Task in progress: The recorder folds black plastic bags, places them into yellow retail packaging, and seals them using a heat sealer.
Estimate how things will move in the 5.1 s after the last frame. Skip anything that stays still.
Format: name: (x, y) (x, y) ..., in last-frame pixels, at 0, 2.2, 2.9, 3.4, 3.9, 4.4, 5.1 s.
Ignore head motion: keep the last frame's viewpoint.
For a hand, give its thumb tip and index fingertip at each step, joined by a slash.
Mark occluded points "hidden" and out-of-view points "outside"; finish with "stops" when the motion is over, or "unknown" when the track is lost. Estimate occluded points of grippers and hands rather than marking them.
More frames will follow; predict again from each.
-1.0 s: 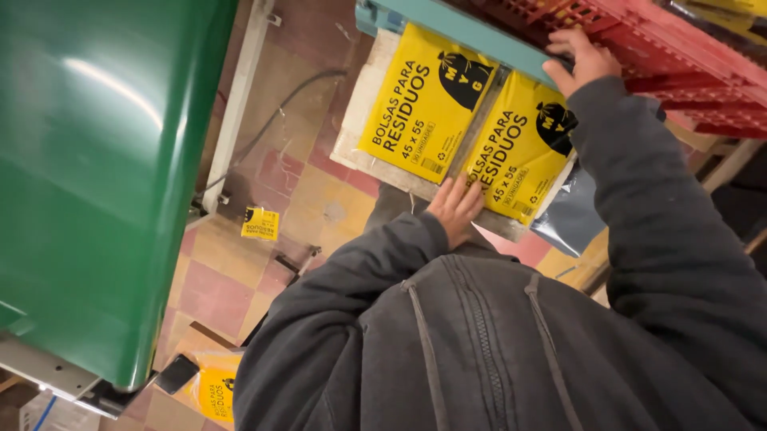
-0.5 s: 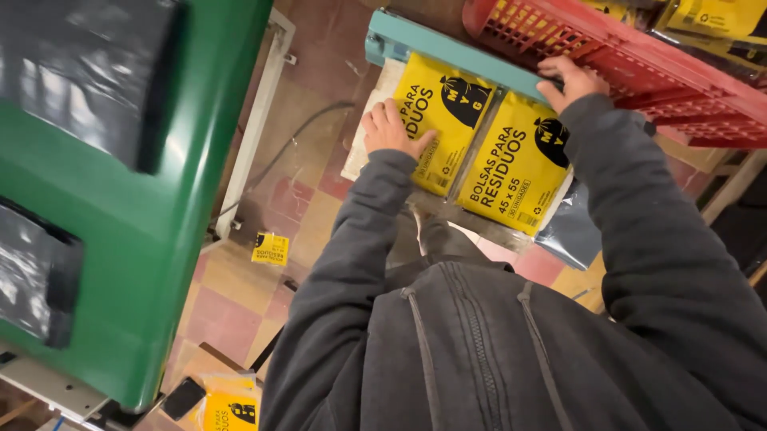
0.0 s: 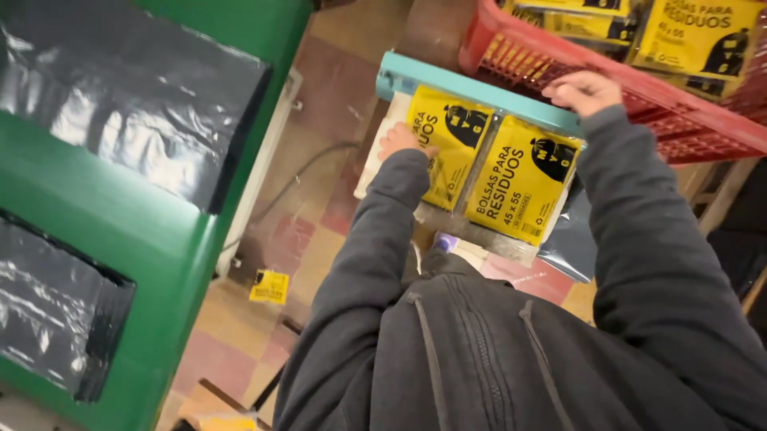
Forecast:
teal heat sealer arm: (509, 102) (523, 50) stops
stack of black plastic bags: (54, 305) (54, 305) (12, 314) (40, 294) (60, 256) (62, 262) (58, 282)
left hand: (437, 150)/(404, 129) (215, 273)/(192, 270) (124, 318)/(115, 317) (136, 379)/(115, 372) (66, 312)/(67, 312) (67, 314)/(82, 319) (48, 283)/(21, 281)
right hand: (565, 84)/(558, 82) outside (120, 251)/(147, 251) (180, 255)/(202, 242) (15, 191)/outside outside (17, 317)/outside

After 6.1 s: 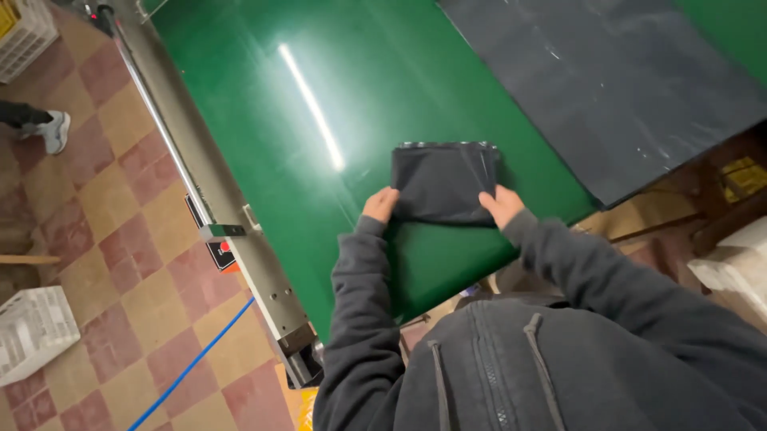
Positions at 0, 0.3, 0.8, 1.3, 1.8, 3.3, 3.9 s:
stack of black plastic bags: (605, 78) (605, 78) (604, 40) (554, 61) (560, 73) (608, 97) (647, 96)
left hand: (396, 191)/(398, 189) (407, 193)/(388, 198) (613, 170)/(632, 145) (516, 88)/(507, 85) (501, 96)/(492, 111) (584, 178)/(576, 173) (617, 68)/(584, 64)
right hand: (480, 198)/(474, 190) (524, 211)/(511, 216) (674, 183)/(665, 176) (639, 11)/outside outside (609, 172)/(593, 128) (679, 111)/(679, 120)

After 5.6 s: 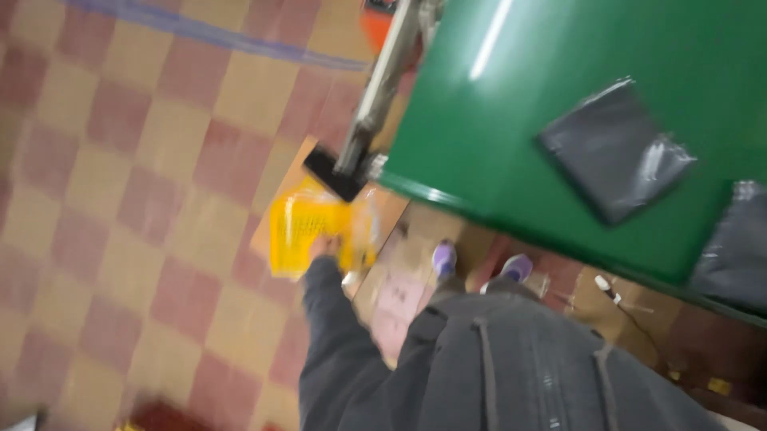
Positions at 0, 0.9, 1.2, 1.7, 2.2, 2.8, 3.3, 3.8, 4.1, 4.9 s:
stack of black plastic bags: (615, 151) (615, 151) (615, 151) (615, 151) (615, 151) (612, 147) (637, 161) (613, 185) (620, 191) (656, 276)
stack of black plastic bags: (737, 249) outside (754, 287) (743, 266) (717, 290) hidden hidden hidden hidden hidden
yellow trash bag package: (309, 230) outside outside outside (759, 212) outside outside stops
yellow trash bag package: hidden (307, 231) (307, 231) (307, 231) (307, 231) (307, 231) (307, 231) (294, 241) (295, 235) (603, 125)
left hand: (341, 235)/(335, 240) (759, 223)/(760, 211) outside (726, 211)/(718, 200) (687, 241)/(688, 235) (694, 121)/(698, 104) (631, 158)/(615, 140) (340, 252)/(322, 240) (325, 240)/(322, 242) (618, 188)/(617, 172)
right hand: (728, 259)/(731, 264) outside outside outside outside/(766, 300) outside (643, 165)/(678, 133) (613, 189)/(629, 176) (619, 205)/(626, 200) (714, 294)/(720, 268)

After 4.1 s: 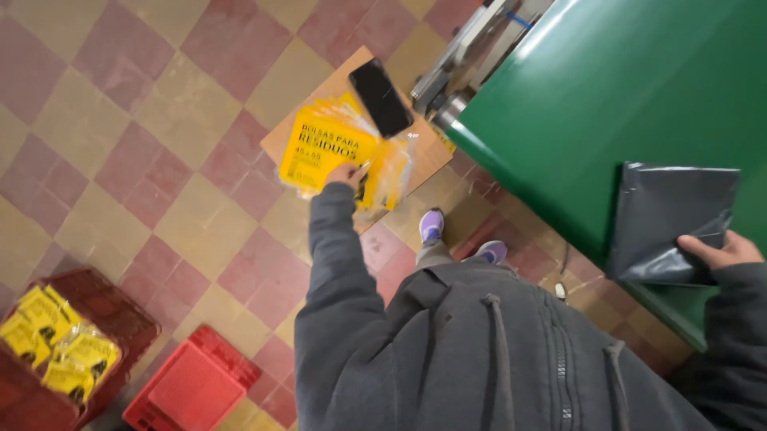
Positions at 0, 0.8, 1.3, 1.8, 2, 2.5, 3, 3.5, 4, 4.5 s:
stack of black plastic bags: (674, 224) (664, 308) (638, 262) (596, 248) (584, 251) (593, 241) (606, 260) hidden hidden hidden
yellow trash bag package: (330, 152) (708, 158) (721, 152) (727, 144) (754, 155) (698, 162) (692, 226) outside outside outside
left hand: (365, 169)/(359, 170) (693, 224)/(699, 208) (722, 220)/(723, 202) (749, 219)/(756, 215) (756, 238)/outside (625, 191)/(622, 185) (641, 237)/(645, 233) outside outside outside
right hand: (682, 239)/(687, 236) (726, 342)/(738, 321) (710, 295)/(720, 279) (662, 263)/(682, 249) (654, 261)/(672, 247) (707, 240)/(701, 241) (698, 290)/(695, 294) outside outside outside

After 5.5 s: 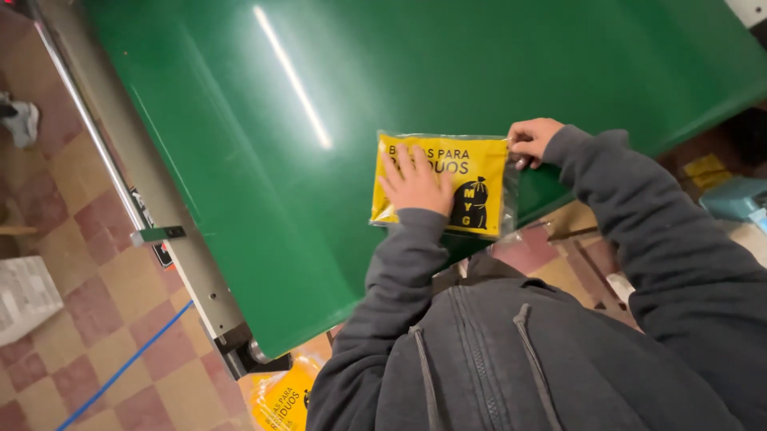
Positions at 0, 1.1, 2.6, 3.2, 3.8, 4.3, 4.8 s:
yellow trash bag package: (446, 188) hidden (735, 303) (756, 302) outside stops
yellow trash bag package: (442, 183) hidden outside outside outside stops
left hand: (447, 176)/(413, 146) (552, 233)/(567, 185) (758, 238)/(736, 232) outside/(759, 225) outside outside outside
right hand: (512, 146)/(511, 147) (616, 301)/(628, 304) outside outside outside outside outside

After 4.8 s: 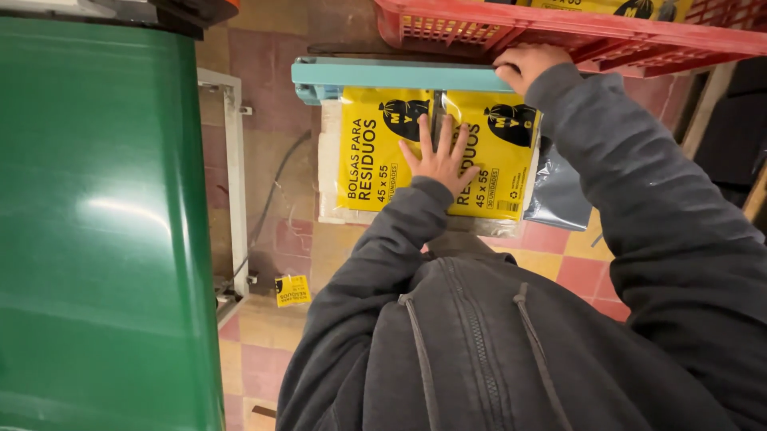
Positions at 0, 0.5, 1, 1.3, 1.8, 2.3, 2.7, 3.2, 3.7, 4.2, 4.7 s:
teal heat sealer arm: (449, 77) (448, 77) (444, 79) (444, 78) (445, 77) (445, 76) (445, 73) (455, 75) (474, 68) stops
yellow trash bag package: (385, 148) (385, 148) (385, 148) (385, 148) (385, 148) (385, 148) (385, 148) (396, 149) (402, 142) (384, 162) (388, 204)
yellow trash bag package: (488, 154) (488, 154) (488, 154) (488, 154) (488, 154) (488, 154) (488, 154) (488, 154) (496, 147) (459, 174) (400, 150)
left hand: (478, 168)/(464, 124) (475, 171)/(463, 128) (444, 242)/(444, 202) (444, 248)/(444, 210) (445, 251)/(443, 213) (443, 253)/(441, 215) (442, 254)/(439, 215) (400, 187)/(378, 170) (380, 147)/(359, 135) (364, 171)/(366, 159) (382, 203)/(365, 183)
right hand: (499, 68)/(498, 62) (493, 72)/(497, 65) (495, 73)/(501, 62) (496, 73)/(502, 63) (500, 72)/(505, 65) (499, 70)/(503, 62) (497, 67)/(503, 61) (503, 66)/(509, 58) (515, 146)/(539, 132) (487, 176)/(489, 150) (416, 190)/(442, 114)

